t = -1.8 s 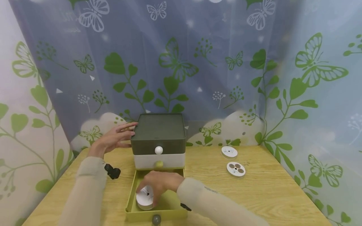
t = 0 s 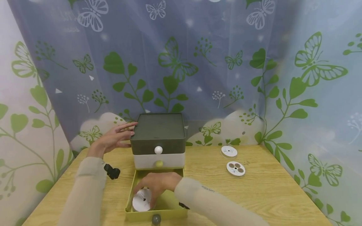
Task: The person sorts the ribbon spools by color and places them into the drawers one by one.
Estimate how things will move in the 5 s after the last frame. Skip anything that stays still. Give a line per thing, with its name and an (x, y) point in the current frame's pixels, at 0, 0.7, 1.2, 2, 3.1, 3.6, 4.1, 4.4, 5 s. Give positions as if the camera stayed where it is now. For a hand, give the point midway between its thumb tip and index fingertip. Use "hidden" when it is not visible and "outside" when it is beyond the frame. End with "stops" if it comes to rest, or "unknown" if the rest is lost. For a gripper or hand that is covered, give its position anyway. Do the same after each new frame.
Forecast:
white ribbon spool with round cutouts: (236, 168) (236, 168) (236, 168) (236, 168) (235, 169) (234, 169) (229, 168) (225, 168) (215, 169)
right hand: (145, 197) (164, 186) (192, 175) (222, 164) (229, 169) (229, 167) (225, 167) (221, 168) (212, 168)

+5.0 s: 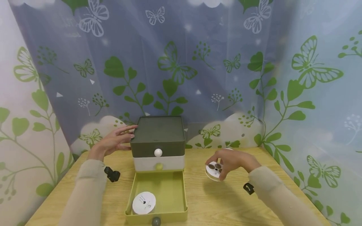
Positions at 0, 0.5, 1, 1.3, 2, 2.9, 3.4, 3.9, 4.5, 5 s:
white ribbon spool with round cutouts: (215, 171) (206, 173) (194, 176) (188, 177) (174, 182) (170, 187) (169, 190) (168, 186) (167, 182) (166, 181)
right hand: (211, 170) (203, 173) (192, 176) (187, 177) (173, 182) (169, 187) (168, 189) (171, 186) (168, 180) (168, 181)

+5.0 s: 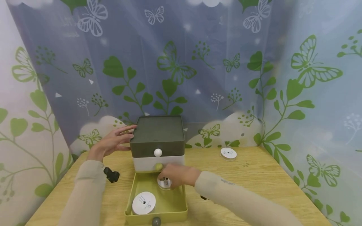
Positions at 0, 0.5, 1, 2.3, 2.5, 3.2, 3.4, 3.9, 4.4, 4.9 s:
white ribbon spool with printed label: (228, 153) (228, 153) hidden (228, 153) (228, 153) (226, 153) (226, 154) (226, 156) (223, 155) (219, 156)
right hand: (168, 181) (177, 175) (199, 160) (220, 150) (220, 151) (220, 153) (220, 153) (221, 155) (217, 154) (215, 155)

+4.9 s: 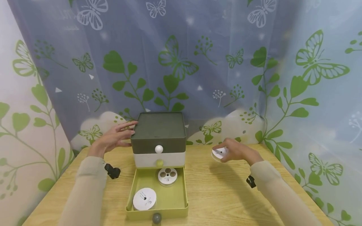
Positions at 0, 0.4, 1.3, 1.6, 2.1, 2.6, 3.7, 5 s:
white ribbon spool with printed label: (220, 153) (215, 156) (202, 169) (197, 172) (190, 176) (183, 180) (176, 188) (171, 194)
right hand: (216, 153) (212, 156) (199, 170) (195, 172) (188, 176) (181, 181) (174, 189) (170, 195)

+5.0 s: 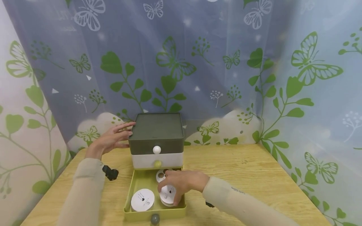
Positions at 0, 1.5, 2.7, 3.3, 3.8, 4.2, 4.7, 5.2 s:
white ribbon spool with printed label: (143, 200) (143, 200) (143, 200) (143, 200) (143, 200) (144, 195) (146, 188) (146, 183)
white ribbon spool with printed label: (169, 195) (172, 198) (171, 198) (171, 198) (171, 198) (172, 192) (173, 184) (173, 180)
yellow-green drawer with dark knob: (156, 196) (156, 196) (156, 196) (156, 196) (156, 196) (157, 192) (157, 185) (158, 181)
right hand: (168, 195) (165, 190) (162, 207) (157, 217) (158, 218) (156, 212) (158, 200) (158, 194)

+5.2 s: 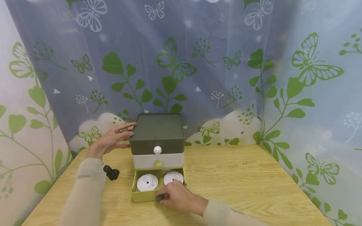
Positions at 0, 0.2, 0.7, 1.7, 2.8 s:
white ribbon spool with printed label: (147, 183) (147, 180) (148, 173) hidden hidden
white ribbon spool with printed label: (174, 180) (173, 177) (172, 171) hidden hidden
yellow-green drawer with dark knob: (159, 181) (159, 179) (158, 176) (158, 174) (158, 172)
right hand: (159, 195) (158, 191) (159, 182) (159, 178) (159, 174)

